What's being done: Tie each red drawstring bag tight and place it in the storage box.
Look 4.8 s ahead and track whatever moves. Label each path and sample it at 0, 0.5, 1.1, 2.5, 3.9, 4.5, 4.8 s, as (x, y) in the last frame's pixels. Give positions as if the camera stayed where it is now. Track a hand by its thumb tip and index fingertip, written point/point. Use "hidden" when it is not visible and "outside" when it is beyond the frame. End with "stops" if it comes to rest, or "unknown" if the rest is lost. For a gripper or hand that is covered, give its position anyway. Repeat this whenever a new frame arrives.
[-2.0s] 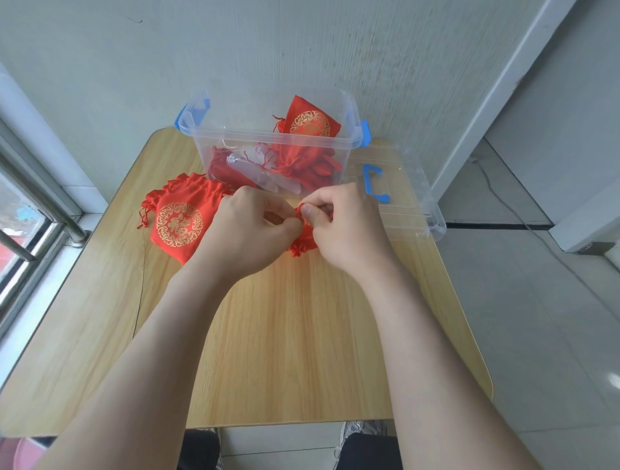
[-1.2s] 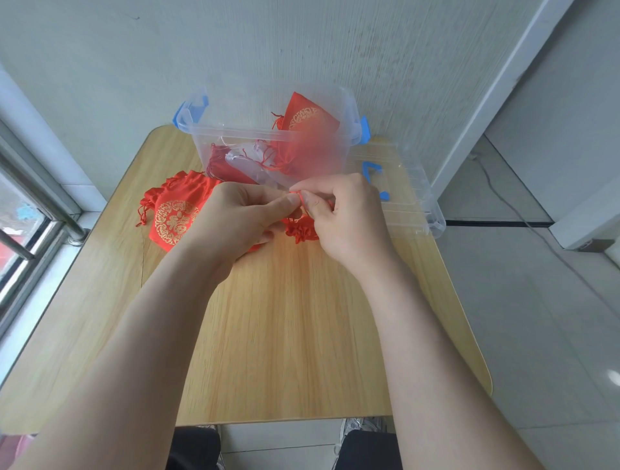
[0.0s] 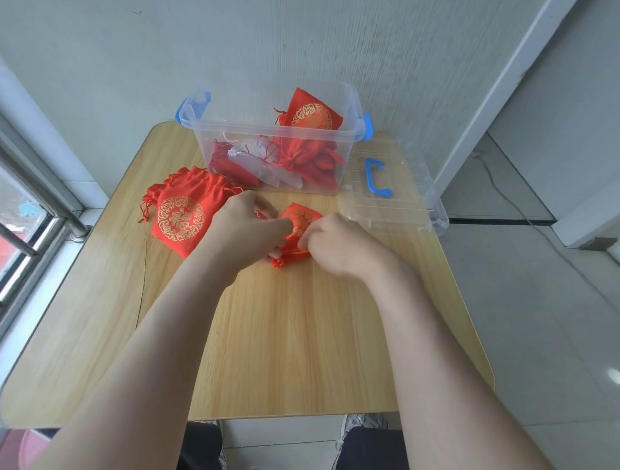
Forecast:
red drawstring bag with gold emblem: (296, 229) (297, 232) (298, 226) (302, 236) (314, 239) (284, 237) (301, 238)
left hand: (284, 227)/(279, 221) (285, 265)/(287, 270) (300, 240)/(293, 252) (303, 207)/(299, 219) (297, 234)/(298, 247) (283, 219)/(289, 229) (289, 223)/(299, 236)
right hand: (316, 239)/(302, 252) (296, 244)/(304, 249) (306, 245)/(304, 236) (300, 218)/(303, 228) (324, 206)/(317, 190) (290, 232)/(285, 213) (305, 222)/(291, 222)

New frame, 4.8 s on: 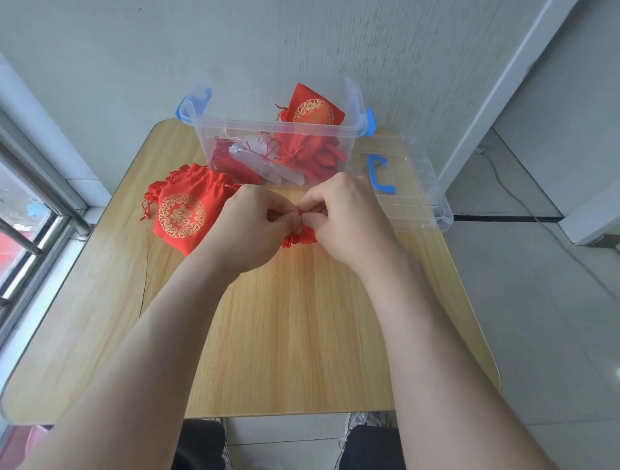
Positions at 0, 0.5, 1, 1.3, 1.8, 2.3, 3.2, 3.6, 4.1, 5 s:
red drawstring bag with gold emblem: (302, 235) (295, 215) (305, 225) (309, 219) (313, 215) (315, 232) (315, 224) (321, 233) (315, 242) (305, 220)
left hand: (290, 220)/(300, 232) (296, 211)/(287, 196) (291, 218)/(302, 203) (289, 204)/(299, 197) (295, 205)/(304, 199) (302, 209)/(286, 223) (283, 187)/(285, 207) (295, 164)/(290, 217) (256, 168)/(244, 178) (238, 162)/(251, 191)
right hand: (306, 218)/(292, 219) (314, 214)/(294, 214) (312, 226)/(312, 235) (313, 216)/(314, 214) (312, 208)/(317, 205) (305, 219)/(306, 225) (312, 206)/(311, 210) (308, 209)/(305, 214) (305, 227)/(302, 216) (302, 182)/(319, 196)

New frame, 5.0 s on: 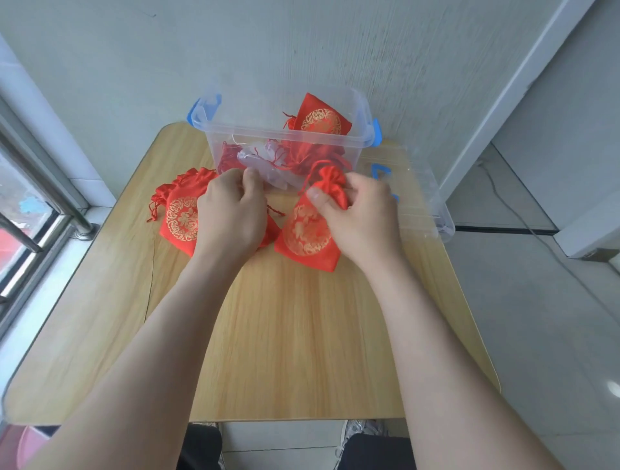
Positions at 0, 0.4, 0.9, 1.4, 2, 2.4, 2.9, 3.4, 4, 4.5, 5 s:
red drawstring bag with gold emblem: (311, 227) (292, 134) (288, 129) (285, 125) stops
red drawstring bag with gold emblem: (184, 215) (184, 215) (185, 216) (271, 194) (295, 217) (310, 213) (299, 208) (296, 210) (299, 241) (304, 250) (310, 257)
left hand: (250, 169)/(260, 197) (231, 214)/(240, 199) (223, 229)/(217, 195) (260, 191)/(261, 183) (266, 173)/(276, 215) (274, 172)/(291, 183) (262, 167)/(276, 169) (229, 173)/(246, 173) (246, 182)/(250, 180) (292, 207)/(305, 209) (317, 221)/(311, 220)
right hand: (312, 190)/(327, 204) (319, 120)/(319, 131) (287, 108)/(294, 105) (277, 187)/(273, 181) (313, 189)/(307, 197) (334, 193)/(328, 198) (341, 188)/(329, 180) (354, 179)/(344, 193) (367, 176)/(346, 193) (322, 206)/(314, 204) (316, 209)/(315, 220)

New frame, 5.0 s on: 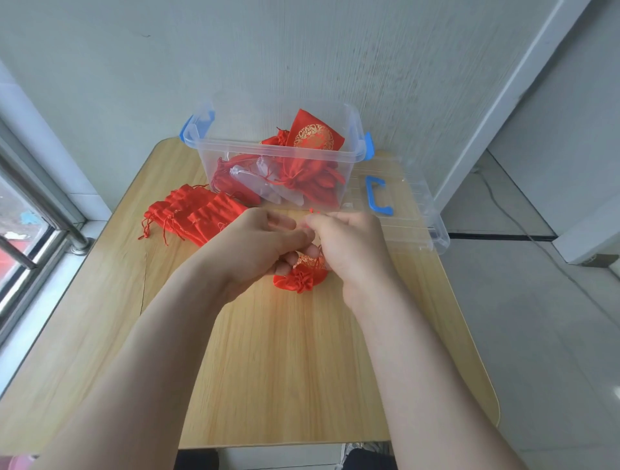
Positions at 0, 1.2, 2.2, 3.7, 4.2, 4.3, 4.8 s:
red drawstring bag with gold emblem: (303, 271) (303, 281) (306, 284) (296, 295) (302, 289) stops
left hand: (309, 237)/(303, 236) (327, 255)/(310, 270) (295, 255)/(304, 262) (268, 282)/(270, 299) (240, 311)/(229, 317) (245, 315)/(239, 306) (290, 333)/(282, 332)
right hand: (307, 226)/(305, 237) (312, 224)/(300, 225) (305, 259)/(308, 267) (309, 288)/(311, 294) (343, 316)/(335, 318) (342, 316)/(329, 317) (324, 317)/(313, 317)

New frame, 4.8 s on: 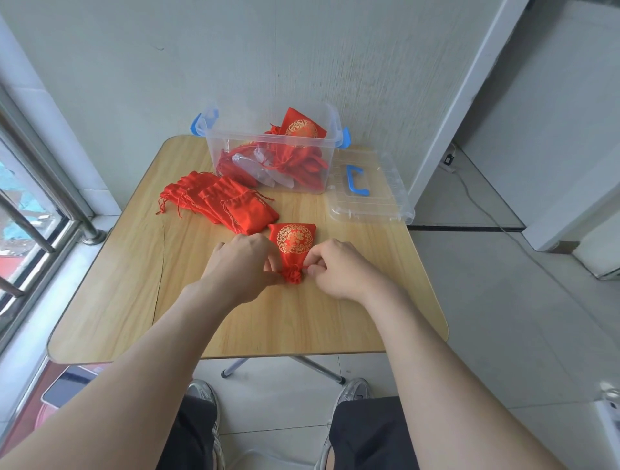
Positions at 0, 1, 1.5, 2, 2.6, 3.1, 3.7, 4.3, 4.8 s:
red drawstring bag with gold emblem: (294, 247) (293, 247) (292, 253) (291, 256) (291, 258) (290, 258) (291, 262) (283, 262) (280, 259)
left hand: (285, 278)/(278, 276) (279, 248)/(271, 261) (282, 249)/(290, 254) (284, 245)/(291, 260) (287, 251)/(285, 260) (287, 270)/(283, 277) (292, 279)/(289, 293) (288, 270)/(288, 280) (283, 286)/(275, 277)
right hand: (312, 268)/(303, 269) (304, 253)/(296, 256) (300, 258)/(296, 262) (286, 254)/(291, 258) (293, 255)/(296, 262) (317, 260)/(309, 263) (307, 257)/(299, 246) (287, 278)/(280, 270) (296, 276)/(280, 280)

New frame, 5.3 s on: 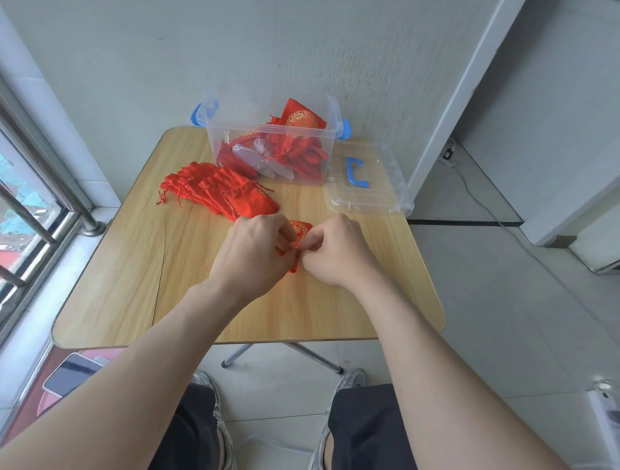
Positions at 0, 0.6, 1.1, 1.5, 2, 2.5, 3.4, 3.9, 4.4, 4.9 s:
red drawstring bag with gold emblem: (298, 238) (305, 243) (299, 242) (298, 240) (295, 241) (294, 240) (296, 251) (299, 249) (291, 249) (290, 248)
left hand: (287, 257)/(294, 245) (290, 241)/(298, 234) (292, 240)/(298, 238) (295, 253)/(287, 258) (300, 266)/(288, 255) (279, 239)/(280, 247) (246, 243)/(229, 258) (296, 285)/(288, 272) (275, 265)/(269, 267) (261, 252)/(265, 253)
right hand: (309, 254)/(292, 254) (305, 252)/(304, 247) (301, 246)/(302, 243) (300, 261)/(301, 255) (299, 258)/(299, 254) (295, 259)/(293, 255) (302, 283)/(309, 251) (301, 282)/(296, 243) (300, 275)/(297, 251) (296, 269)/(293, 270)

